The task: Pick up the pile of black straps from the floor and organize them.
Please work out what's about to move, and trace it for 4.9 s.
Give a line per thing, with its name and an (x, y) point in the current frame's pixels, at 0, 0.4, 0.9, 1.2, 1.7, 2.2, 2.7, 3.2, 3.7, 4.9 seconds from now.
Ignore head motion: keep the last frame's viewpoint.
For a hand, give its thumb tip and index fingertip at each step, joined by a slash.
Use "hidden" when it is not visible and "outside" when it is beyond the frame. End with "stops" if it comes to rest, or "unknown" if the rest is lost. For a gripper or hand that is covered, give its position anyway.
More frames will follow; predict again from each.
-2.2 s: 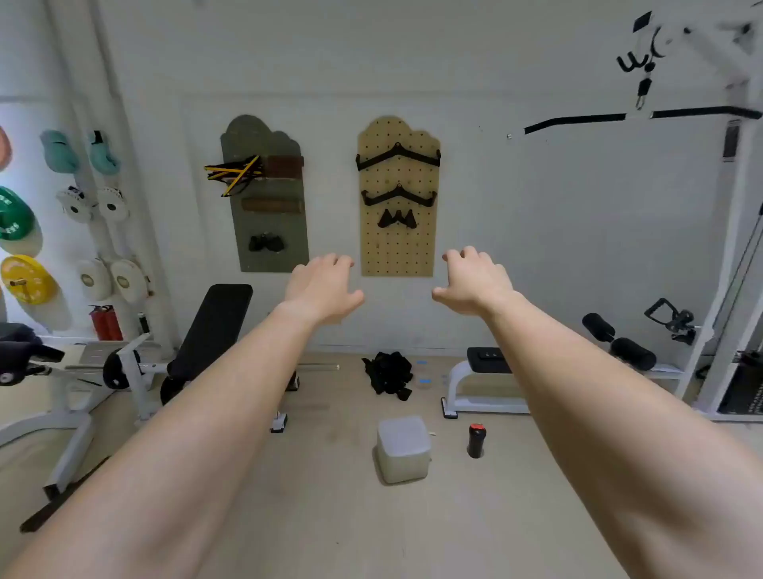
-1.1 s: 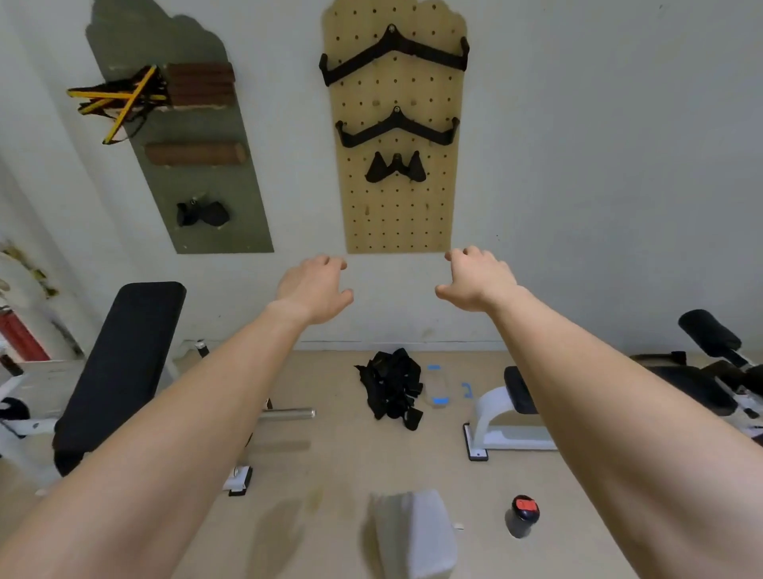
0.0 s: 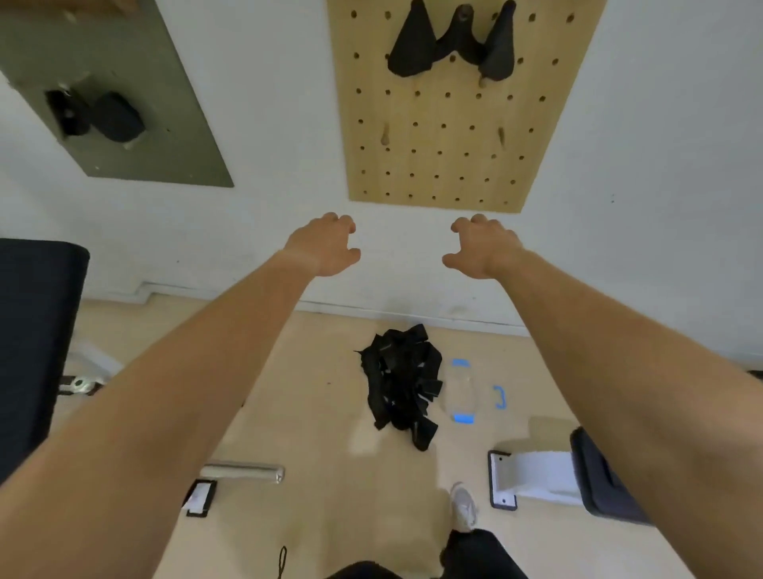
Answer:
black wrist wrap with yellow XUEYING logo: hidden (391, 356) (391, 356) (391, 356) (391, 356) (389, 354) (392, 353) (403, 370) (406, 395) (397, 395)
black wrist wrap with white INCYO logo: hidden hidden hidden hidden hidden hidden hidden (413, 372) (418, 394) (431, 398)
left hand: (357, 249)/(349, 226) (366, 262)/(357, 248) (386, 336)/(382, 328) (388, 375)/(383, 368) (400, 401)/(397, 392) (395, 368)/(389, 361) (394, 356)/(384, 356) (402, 357)/(404, 355) (411, 382)/(408, 391) (402, 377)/(404, 385)
right hand: (446, 257)/(458, 226) (437, 259)/(439, 240) (409, 334)/(413, 323) (409, 374)/(412, 363) (413, 409)/(417, 398) (414, 388)/(412, 383) (413, 379)/(410, 375) (421, 374)/(418, 356) (421, 385)/(418, 375) (431, 391)/(428, 376)

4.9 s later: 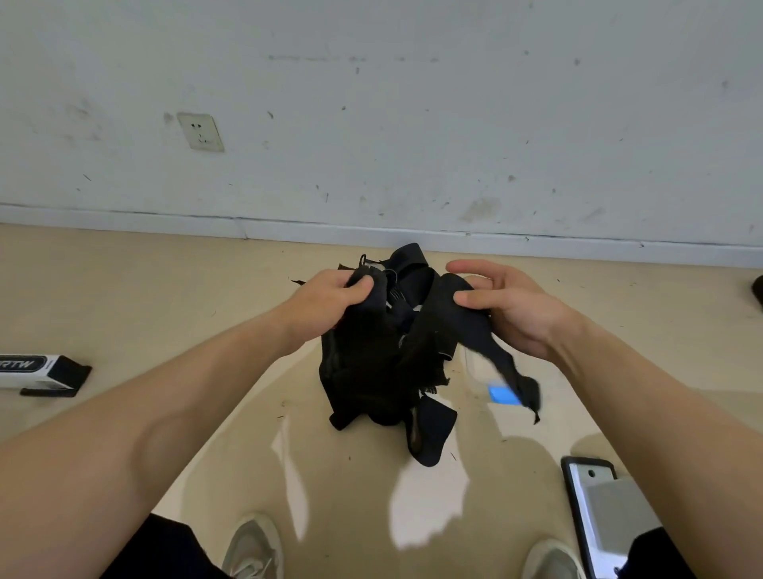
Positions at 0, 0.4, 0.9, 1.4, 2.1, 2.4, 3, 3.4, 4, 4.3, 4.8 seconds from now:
black wrist wrap with yellow XUEYING logo: (364, 334) (373, 342) (387, 336) (369, 329) (330, 328) (350, 333) (349, 332) (331, 369) (275, 392) (282, 389) (298, 424)
black wrist wrap with white INCYO logo: (459, 322) (458, 329) (442, 313) (423, 306) (455, 322) (439, 341) (450, 372) (445, 462) (429, 442) stops
left hand: (370, 279)/(378, 303) (385, 285)/(397, 302) (390, 260)/(416, 272) (362, 252)/(387, 274) (314, 240)/(338, 245) (330, 236)/(357, 248) (341, 300)/(363, 272) (330, 325)/(336, 317) (270, 327)/(273, 327) (284, 330)/(287, 329) (309, 377)/(311, 377)
right hand: (453, 306)/(442, 272) (461, 291)/(456, 264) (468, 308)/(438, 277) (420, 313)/(404, 268) (444, 285)/(441, 296) (443, 278)/(438, 293) (454, 328)/(449, 337) (430, 390)/(427, 376) (328, 373)/(309, 399) (354, 375)/(344, 370) (397, 349)/(400, 346)

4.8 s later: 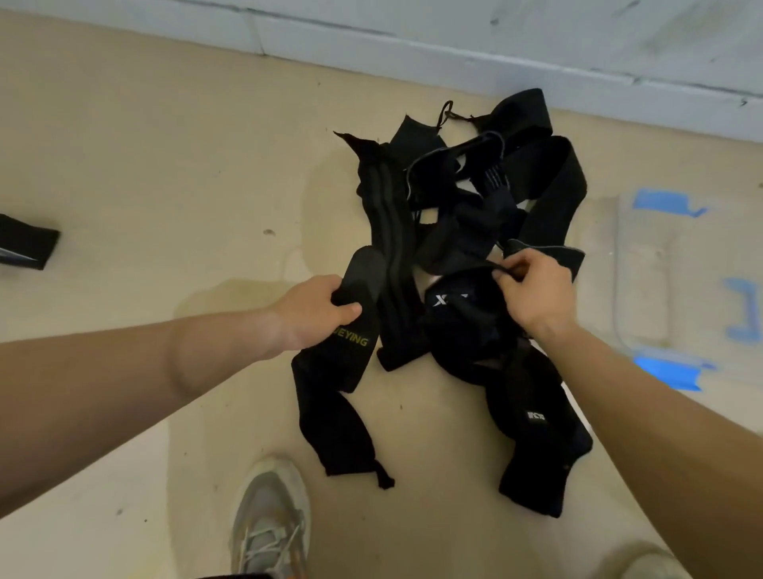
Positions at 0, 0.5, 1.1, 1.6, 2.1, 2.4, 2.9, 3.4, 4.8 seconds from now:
black wrist wrap with yellow XUEYING logo: (336, 364) (337, 366) (345, 385) (350, 317) (504, 273) (498, 299) (405, 213) (512, 257) (504, 373)
second black wrist wrap with yellow XUEYING logo: (465, 245) (524, 268) (477, 154) (471, 161) (601, 174) (620, 203) (505, 198) (633, 306) outside
left hand: (357, 302)/(359, 302) (361, 304)/(361, 304) (374, 326)/(370, 339) (389, 217)/(390, 220) (515, 113)/(548, 119) (516, 141)/(538, 157) (371, 35)/(390, 40) (559, 58)/(592, 88) (532, 289)/(557, 312)
right hand: (495, 272)/(500, 267) (533, 241)/(524, 261) (507, 117)/(487, 99) (513, 123)/(492, 91) (594, 257)/(569, 232) (517, 363)/(521, 284) (575, 383)/(591, 385) (590, 252)/(546, 234) outside

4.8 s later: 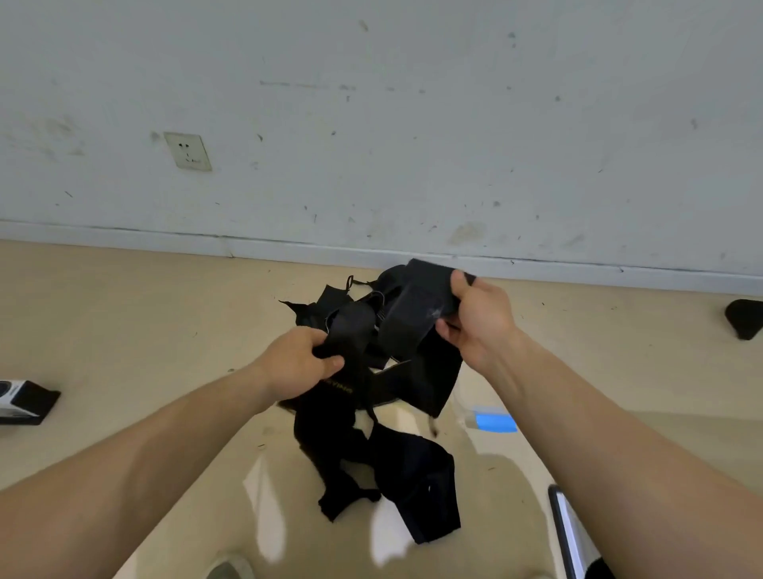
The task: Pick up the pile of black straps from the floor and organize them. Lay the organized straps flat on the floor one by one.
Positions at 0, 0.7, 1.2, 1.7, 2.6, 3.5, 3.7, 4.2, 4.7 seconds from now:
black wrist wrap with yellow XUEYING logo: (331, 394) (345, 343) (330, 340) (335, 325) (331, 357) (281, 449) (272, 485) (208, 459) (199, 459)
second black wrist wrap with yellow XUEYING logo: (423, 322) (395, 326) (413, 316) (386, 348) (356, 341) (298, 434) (285, 472) (212, 449) (200, 449)
left hand: (339, 362)/(344, 367) (339, 289)/(354, 292) (320, 277)/(339, 284) (343, 285)/(374, 293) (330, 266)/(353, 270) (240, 327)/(243, 323) (230, 364)/(224, 362) (173, 372)/(140, 372) (233, 483)/(220, 451)
right hand: (453, 274)/(439, 278) (424, 303)/(404, 290) (433, 263)/(431, 295) (391, 290)/(385, 291) (361, 307)/(340, 321) (312, 479)/(310, 471) (306, 542)/(302, 541) (226, 508)/(230, 498) (231, 552)/(233, 554)

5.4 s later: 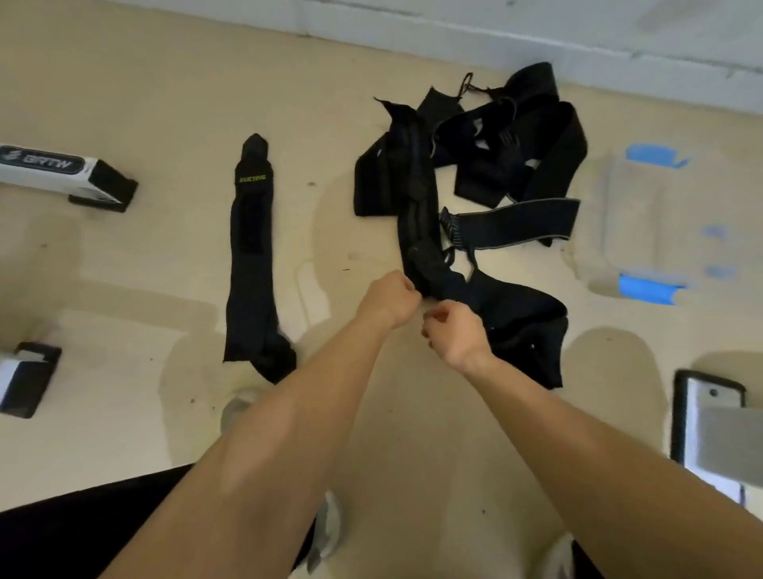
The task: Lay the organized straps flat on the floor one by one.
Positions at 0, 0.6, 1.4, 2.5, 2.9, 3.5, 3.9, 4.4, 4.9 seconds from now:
black wrist wrap with white XTEP logo: (501, 304) (505, 298) (506, 271) (516, 298) (516, 276) (485, 244) (460, 282) (410, 273) (378, 282)
left hand: (410, 292)/(410, 292) (473, 276)/(470, 283) (497, 242)/(496, 223) (501, 285)/(498, 259) (488, 287)/(490, 309) (460, 382)/(445, 359) (455, 339)/(425, 314) (384, 219)/(386, 217) (333, 227)/(336, 226)
right hand: (433, 320)/(423, 321) (475, 304)/(480, 288) (545, 295)/(532, 255) (541, 271)/(524, 277) (574, 227)/(551, 217) (582, 145)/(572, 132) (489, 204)/(479, 190) (420, 199)/(416, 191) (362, 185)/(368, 174)

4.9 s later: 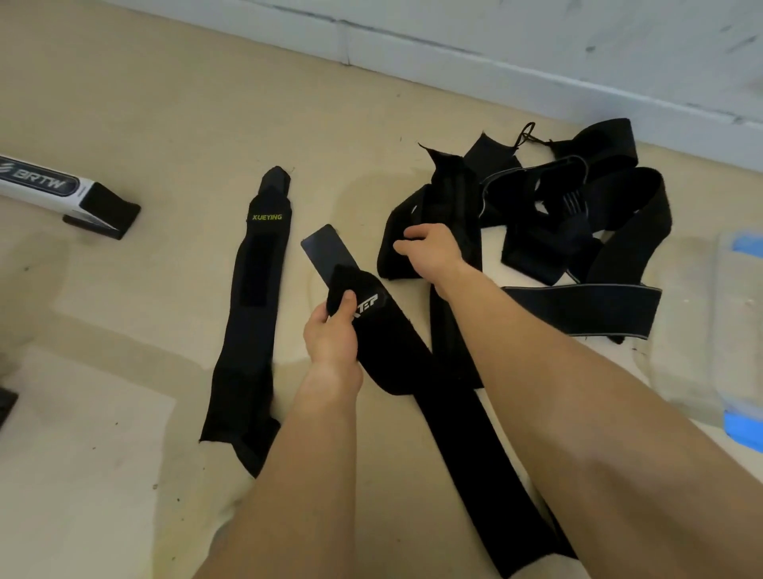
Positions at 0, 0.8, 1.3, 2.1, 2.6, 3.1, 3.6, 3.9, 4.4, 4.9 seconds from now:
black wrist wrap with white XTEP logo: (399, 358) (508, 418) hidden outside hidden outside (391, 538) (436, 498) (451, 362) (448, 343)
second black wrist wrap with white INCYO logo: (403, 236) (584, 245) outside outside outside outside (712, 497) (557, 529) (551, 521) (551, 521)
left hand: (354, 295)/(358, 294) (467, 257)/(515, 268) unknown
right hand: (395, 245)/(403, 231) (662, 219)/(628, 150) unknown

